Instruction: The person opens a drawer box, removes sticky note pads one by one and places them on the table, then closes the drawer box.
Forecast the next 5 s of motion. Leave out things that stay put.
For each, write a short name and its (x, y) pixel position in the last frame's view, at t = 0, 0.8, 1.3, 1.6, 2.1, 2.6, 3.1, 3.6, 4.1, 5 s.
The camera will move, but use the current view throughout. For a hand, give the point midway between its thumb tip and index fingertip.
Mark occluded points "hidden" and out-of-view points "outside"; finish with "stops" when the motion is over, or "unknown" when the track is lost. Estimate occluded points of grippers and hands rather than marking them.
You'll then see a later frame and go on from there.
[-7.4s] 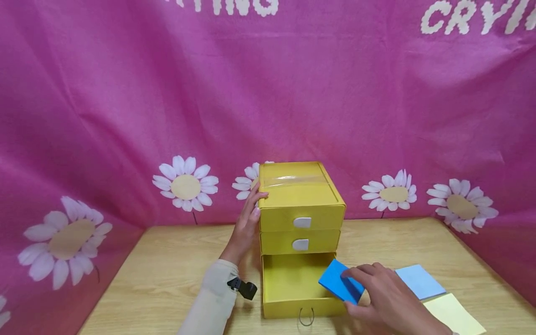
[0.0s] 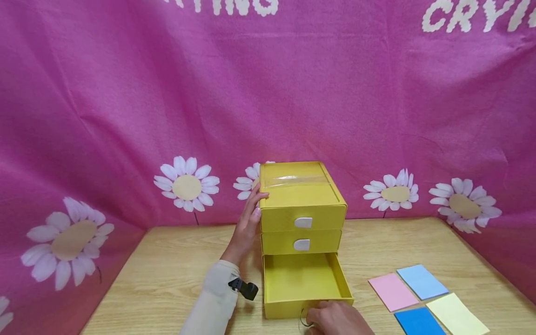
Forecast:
yellow drawer with ring handle: (307, 292) (305, 289) (304, 285) (303, 281) (302, 275) (301, 269) (300, 265) stops
right hand: (312, 324) (316, 316) (315, 307) (312, 300) (308, 287) (307, 279) (305, 274) (304, 272) stops

